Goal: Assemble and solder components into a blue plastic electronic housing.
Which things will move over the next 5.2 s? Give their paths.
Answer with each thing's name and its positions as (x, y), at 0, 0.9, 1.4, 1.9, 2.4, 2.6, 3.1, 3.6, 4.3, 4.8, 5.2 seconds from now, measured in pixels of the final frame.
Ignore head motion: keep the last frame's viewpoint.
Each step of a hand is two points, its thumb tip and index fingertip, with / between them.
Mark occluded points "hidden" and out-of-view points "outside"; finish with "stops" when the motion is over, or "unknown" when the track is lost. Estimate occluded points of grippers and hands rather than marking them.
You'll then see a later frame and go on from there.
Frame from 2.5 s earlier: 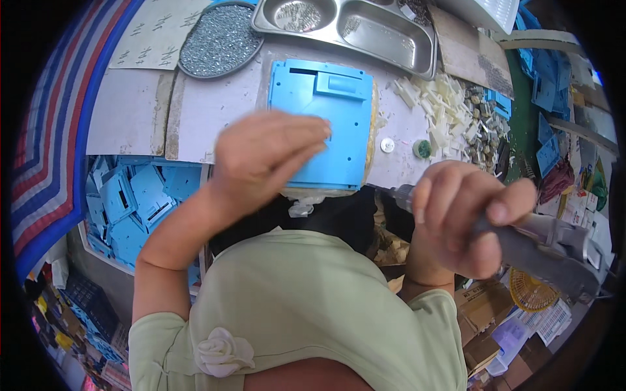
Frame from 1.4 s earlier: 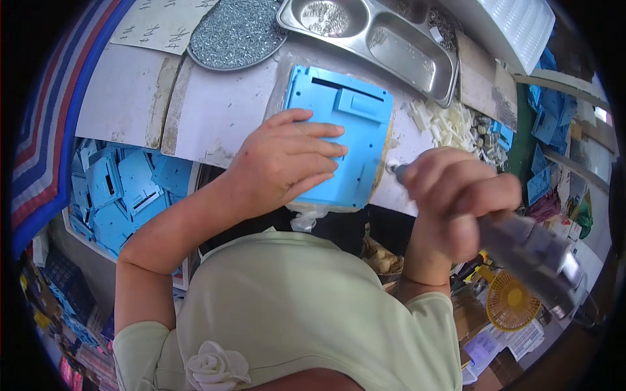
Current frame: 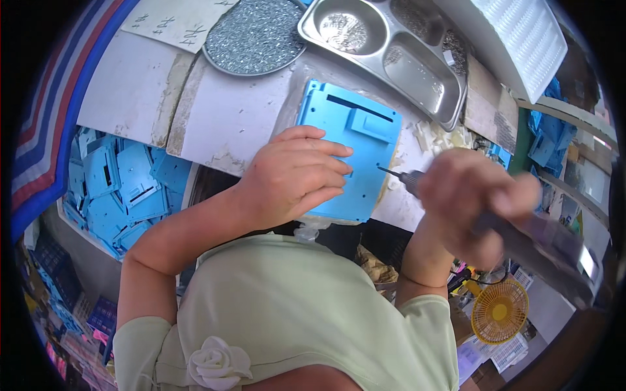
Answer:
dark grey electric screwdriver: (509, 233) (508, 114) (455, 74) (441, 100) (459, 165) (450, 193) (310, 274) (450, 261) (327, 334) (436, 331) (508, 232)
closed blue plastic housing: (346, 152) (324, 154) (324, 154) (324, 154) (324, 154) (324, 154) (324, 154) (324, 154) (325, 158) (339, 159) (338, 155)
left hand: (332, 189)/(334, 185) (262, 63)/(258, 51) (271, 61)/(255, 63) (273, 113)/(273, 104) (296, 139)/(296, 128) (283, 114)/(280, 101) (258, 31)/(253, 30) (280, 167)/(282, 154) (282, 191)/(319, 149) (291, 180)/(335, 165) (314, 177)/(350, 166)
right hand: (463, 245)/(476, 202) (463, 87)/(454, 34) (353, 38)/(367, 33) (333, 78)/(358, 73) (414, 177)/(400, 92) (388, 238)/(399, 145) (268, 215)/(289, 200) (439, 319)/(431, 257) (301, 294)/(326, 259) (393, 312)/(419, 266) (472, 186)/(479, 172)

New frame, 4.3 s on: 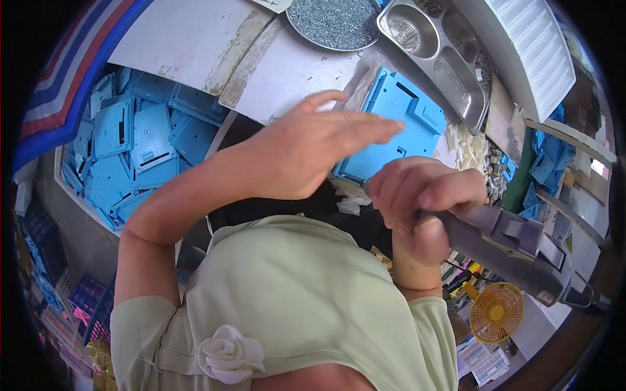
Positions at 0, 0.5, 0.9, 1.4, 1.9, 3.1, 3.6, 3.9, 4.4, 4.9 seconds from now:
dark grey electric screwdriver: (479, 235) (513, 246) (521, 211) (508, 229) (554, 224) (563, 195) (572, 183) (568, 115) stops
closed blue plastic housing: (389, 135) (397, 139) (391, 138) (395, 137) (226, 126) hidden hidden hidden hidden hidden
open blue housing with circuit board and wires: hidden hidden hidden hidden hidden hidden hidden outside (405, 151) (392, 132)
left hand: (341, 160)/(394, 123) (350, 152)/(397, 142) (367, 154)/(400, 149) (375, 151)/(404, 143) (175, 131)/(158, 113) unknown
right hand: (407, 234)/(428, 201) (474, 253)/(488, 215) (504, 173)/(508, 163) (485, 205)/(486, 196) (558, 227)/(560, 208) (545, 186)/(545, 184) (551, 185)/(564, 191) (406, 119)/(439, 57) (444, 141)/(423, 151) (423, 136)/(426, 135)

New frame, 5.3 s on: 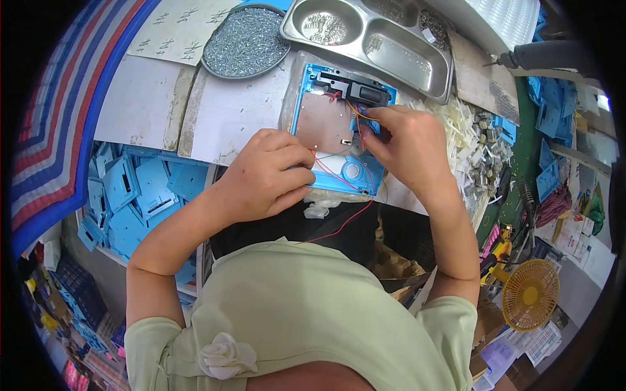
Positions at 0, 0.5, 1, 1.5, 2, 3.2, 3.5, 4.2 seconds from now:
left hand: (301, 191)/(306, 181) (306, 192)/(308, 182) (307, 193)/(310, 182) (306, 193)/(309, 182) (327, 200)/(337, 182) (291, 195)/(294, 184) stops
right hand: (372, 131)/(373, 122) (373, 126)/(376, 117) (373, 126)/(376, 119) (384, 141)/(380, 131) (354, 224)/(388, 179) (322, 194)/(319, 173) outside (380, 174)/(376, 159)

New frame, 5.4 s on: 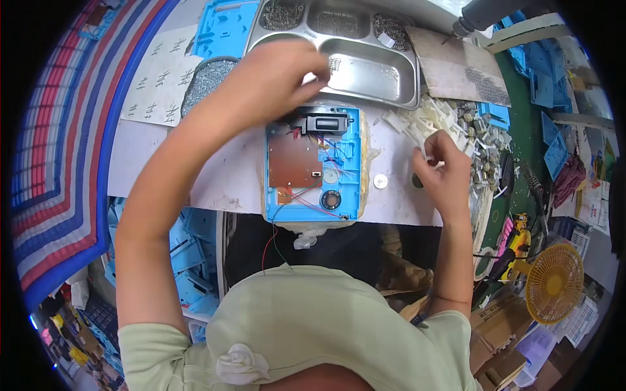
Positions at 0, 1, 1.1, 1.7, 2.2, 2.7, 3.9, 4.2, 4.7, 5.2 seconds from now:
white plastic latch: (431, 159) (353, 228) (353, 233) (391, 247) (366, 182) (346, 175) stops
metal coil spring: hidden (329, 223) (331, 227) (366, 255) (345, 177) (329, 174) hidden hidden hidden hidden
grey button with white stem: hidden hidden hidden hidden hidden hidden (477, 129) (457, 151) (458, 174) (465, 179)
left hand: (315, 93)/(313, 83) (316, 219)/(323, 217) (317, 226)/(324, 224) (338, 173)/(349, 162) (311, 166)/(310, 158) (316, 165)/(312, 160) (386, 169)/(402, 158) (442, 157)/(440, 149) (460, 115)/(462, 110) (461, 64)/(457, 59)
right hand: (416, 154)/(427, 154) (361, 239)/(363, 221) (360, 244)/(362, 227) (390, 261)/(391, 235) (374, 195)/(378, 176) (358, 187)/(355, 172) (472, 126)/(480, 124) (455, 160)/(468, 151) (456, 182)/(458, 160) (464, 192)/(468, 168)

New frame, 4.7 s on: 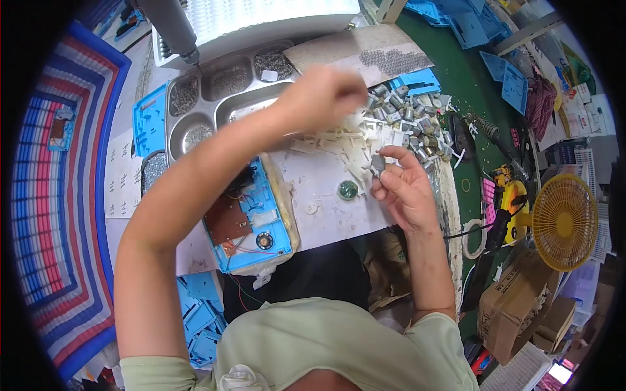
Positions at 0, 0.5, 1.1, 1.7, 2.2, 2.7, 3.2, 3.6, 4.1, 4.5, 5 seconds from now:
grey button with white stem: (378, 164) (387, 166) (393, 167) (345, 187) (297, 233) (271, 250) (266, 264) (269, 266) (323, 177) (317, 165) (264, 191)
left hand: (350, 105)/(352, 99) (351, 50)/(347, 47) (349, 36)/(345, 37) (235, 251)/(237, 244) (269, 266)/(262, 248) (267, 269)/(254, 249) (259, 272)/(247, 265) (260, 271)/(251, 269) (265, 241)/(257, 221) (239, 211)/(235, 197) (222, 224)/(219, 214)
right hand: (376, 174)/(373, 150) (390, 179)/(388, 151) (390, 181)/(393, 153) (358, 191)/(343, 178) (305, 242)/(293, 211) (279, 262)/(261, 235) (273, 272)/(257, 260) (278, 273)/(266, 265) (322, 193)/(322, 169) (319, 178)/(318, 155) (273, 199)/(265, 183)

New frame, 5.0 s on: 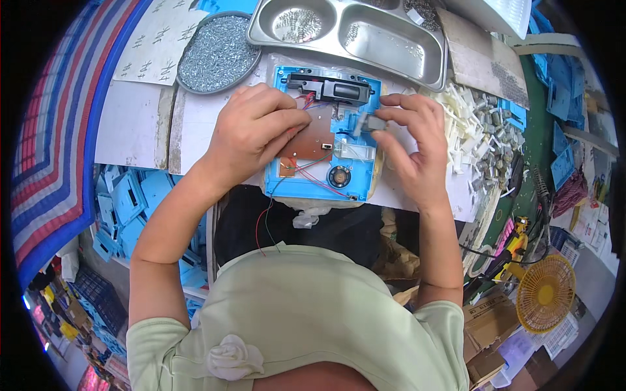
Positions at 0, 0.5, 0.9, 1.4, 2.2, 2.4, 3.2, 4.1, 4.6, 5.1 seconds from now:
grey button with white stem: (372, 123) (361, 124) hidden hidden hidden hidden hidden (357, 125) (357, 125) hidden
left hand: (296, 130)/(305, 118) (300, 161)/(315, 138) (303, 151)/(311, 128) (323, 122)/(331, 105) (304, 120)/(309, 107) (311, 130)/(317, 118) (315, 117)/(318, 107) (324, 116)/(332, 103) (317, 139)/(318, 127) (291, 118)/(297, 97)
right hand: (375, 136)/(382, 116) (370, 130)/(370, 111) (331, 122)/(317, 107) (345, 123)/(348, 110) (346, 130)/(342, 121) (346, 124)/(345, 114) (344, 120)/(350, 114) (357, 113)/(364, 108) (360, 112)/(361, 108) (364, 126)/(368, 121)

